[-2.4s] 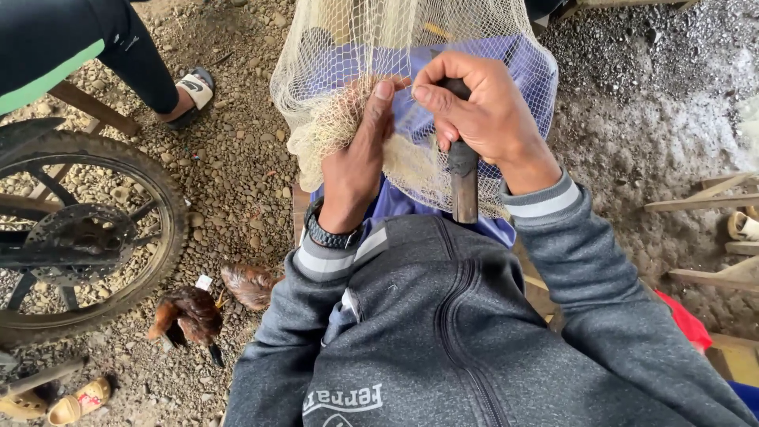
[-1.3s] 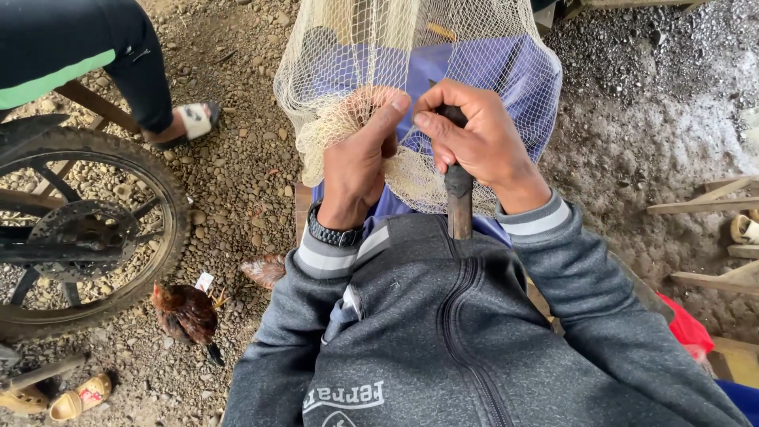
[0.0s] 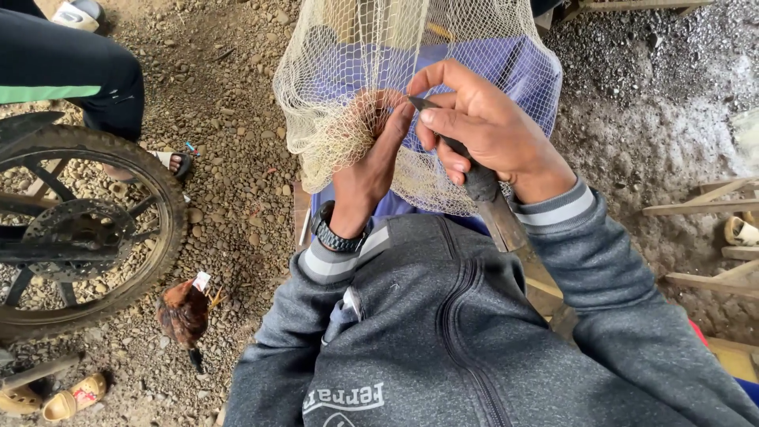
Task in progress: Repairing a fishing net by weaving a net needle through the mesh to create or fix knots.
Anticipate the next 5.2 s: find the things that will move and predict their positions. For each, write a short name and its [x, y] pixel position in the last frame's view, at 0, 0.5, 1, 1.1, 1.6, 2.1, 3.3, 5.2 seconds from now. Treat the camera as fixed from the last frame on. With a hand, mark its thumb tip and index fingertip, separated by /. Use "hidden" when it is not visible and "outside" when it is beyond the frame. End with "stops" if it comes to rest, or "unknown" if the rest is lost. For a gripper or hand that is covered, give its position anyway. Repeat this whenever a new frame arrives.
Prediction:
knife with black-wrapped wooden handle: [473, 173] [474, 174] [479, 164] [479, 170] [461, 158] [464, 150] [452, 176] [485, 178]
left hand: [364, 151]/[405, 106] [400, 139]/[405, 104] [402, 108]/[403, 110] [398, 117]/[394, 96] [406, 135]/[410, 115] [387, 123]/[397, 102] [401, 113]/[402, 120] [391, 153]/[400, 117]
right hand: [421, 113]/[410, 98] [421, 115]/[414, 100] [434, 100]/[424, 89] [443, 98]/[434, 83] [424, 91]/[409, 95] [417, 97]/[422, 106] [411, 125]/[408, 125] [438, 112]/[423, 103]

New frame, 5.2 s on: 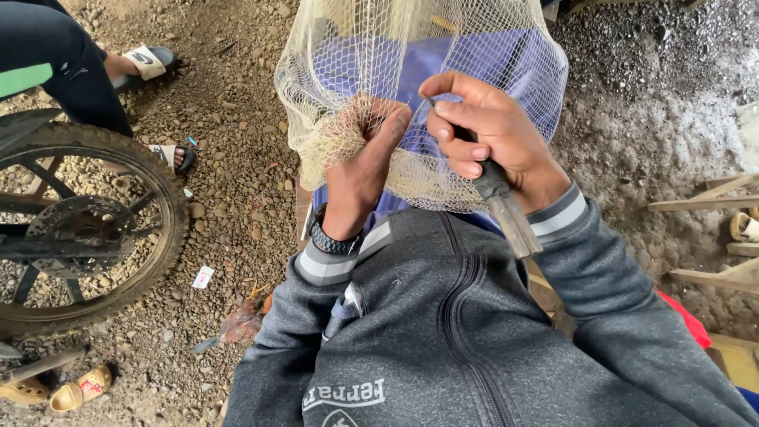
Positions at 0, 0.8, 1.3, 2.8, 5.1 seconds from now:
cream mesh fishing net: [403, 85] [386, 81] [390, 82] [381, 85] [395, 89]
knife with black-wrapped wooden handle: [486, 176] [440, 155] [451, 153] [462, 166] [469, 155]
left hand: [391, 150]/[400, 114] [344, 98]/[367, 105] [353, 136]/[355, 90] [321, 151]/[329, 100] [310, 190]/[352, 114]
right hand: [438, 109]/[423, 99] [388, 80]/[370, 72] [398, 85]/[394, 93] [409, 123]/[394, 96] [427, 102]/[417, 101]

